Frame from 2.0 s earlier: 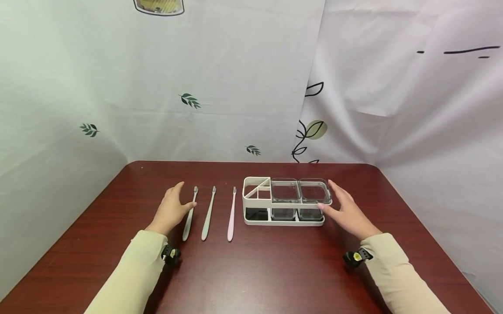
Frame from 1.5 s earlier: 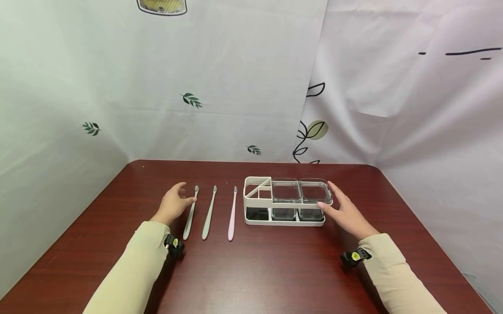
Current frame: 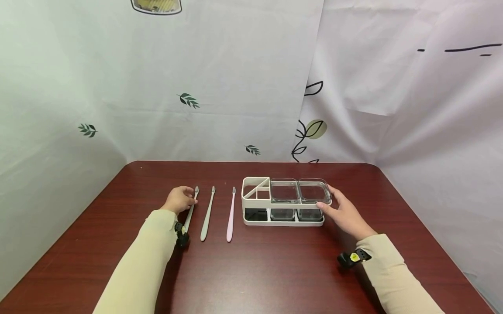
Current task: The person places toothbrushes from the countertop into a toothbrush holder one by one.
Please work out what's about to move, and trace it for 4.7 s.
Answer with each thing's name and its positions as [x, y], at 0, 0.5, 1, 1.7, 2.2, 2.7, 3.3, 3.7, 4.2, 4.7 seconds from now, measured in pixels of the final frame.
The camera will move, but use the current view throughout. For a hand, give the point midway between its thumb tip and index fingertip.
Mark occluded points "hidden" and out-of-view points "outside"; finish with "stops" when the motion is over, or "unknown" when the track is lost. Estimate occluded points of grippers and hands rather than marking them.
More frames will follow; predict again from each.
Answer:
pale green toothbrush: [191, 213] [191, 212] [192, 210] [187, 206] [196, 189] [212, 170] [238, 163] [248, 167] [257, 173] [264, 182]
left hand: [188, 199] [189, 201] [188, 199] [183, 191] [188, 170] [197, 151] [222, 148] [236, 154] [251, 162] [261, 169]

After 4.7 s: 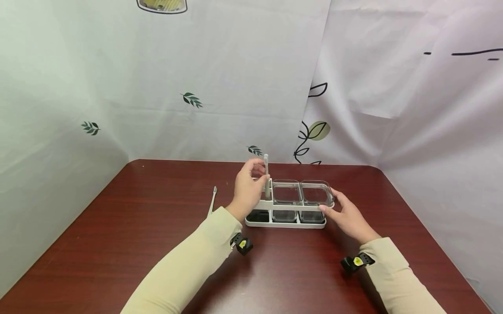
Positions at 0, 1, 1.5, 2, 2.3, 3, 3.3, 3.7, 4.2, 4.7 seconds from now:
left hand: [264, 170] [269, 178] [268, 178] [268, 178] [268, 178] [264, 178] [250, 175] [228, 173] [211, 173] [206, 178]

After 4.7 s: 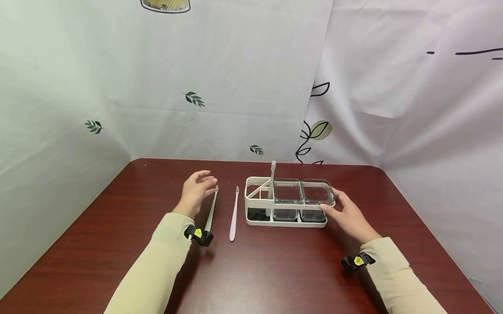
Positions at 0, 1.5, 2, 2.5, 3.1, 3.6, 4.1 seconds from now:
left hand: [208, 177] [209, 189] [210, 193] stops

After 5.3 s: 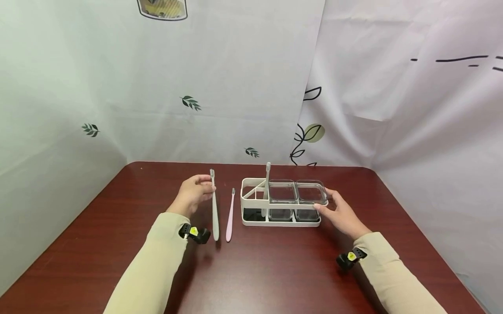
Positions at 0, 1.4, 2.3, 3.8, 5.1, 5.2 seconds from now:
pale green toothbrush: [215, 205] [227, 177] [232, 170] [254, 185] [256, 191] [257, 191]
left hand: [208, 182] [204, 161] [214, 157] [247, 170] [253, 178] [253, 178]

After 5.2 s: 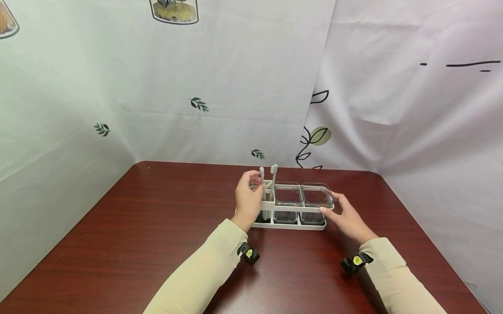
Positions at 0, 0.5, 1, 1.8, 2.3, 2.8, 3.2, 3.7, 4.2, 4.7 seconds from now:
left hand: [259, 180] [259, 180] [260, 179] [259, 177] [251, 172] [240, 169] [234, 170] [232, 178] [230, 185] [231, 194]

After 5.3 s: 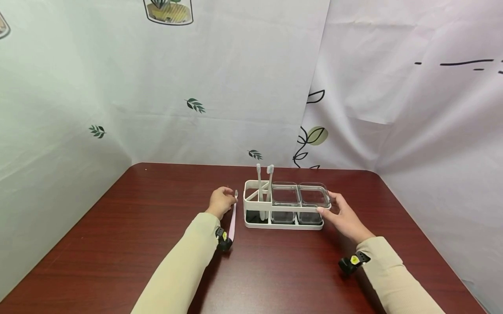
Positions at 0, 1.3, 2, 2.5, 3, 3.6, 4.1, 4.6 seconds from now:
pink toothbrush: [233, 216] [235, 216] [233, 214] [232, 211] [230, 207] [229, 199] [233, 192] [238, 183]
left hand: [231, 199] [231, 201] [229, 199] [229, 198] [226, 191] [224, 180] [226, 173] [223, 164]

